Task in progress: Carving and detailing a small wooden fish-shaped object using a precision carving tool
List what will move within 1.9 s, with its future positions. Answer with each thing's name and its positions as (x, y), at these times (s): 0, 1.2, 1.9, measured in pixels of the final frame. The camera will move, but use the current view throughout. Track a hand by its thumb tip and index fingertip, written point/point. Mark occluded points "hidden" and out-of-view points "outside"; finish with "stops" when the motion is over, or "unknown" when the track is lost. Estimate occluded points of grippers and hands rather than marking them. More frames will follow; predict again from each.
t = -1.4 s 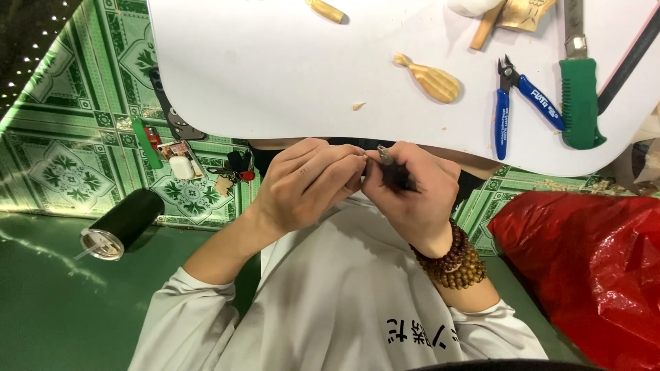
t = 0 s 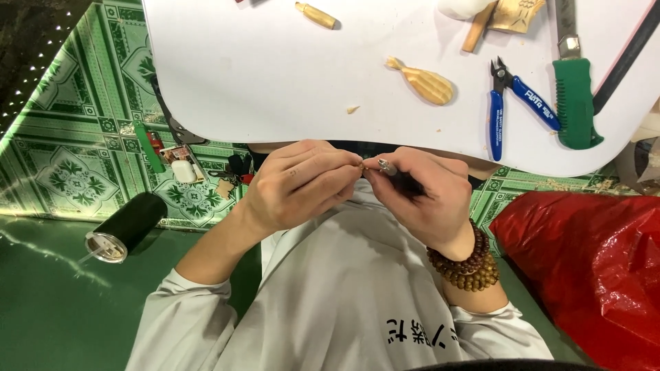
black precision carving knife: (399, 177) (422, 154) (416, 151)
tiny wooden piece: (363, 165) (390, 156) (368, 151)
left hand: (359, 165)/(354, 178) (387, 152)/(387, 163) (361, 146)/(361, 151)
right hand: (373, 161)/(370, 166) (395, 156)/(397, 156) (389, 151)/(390, 156)

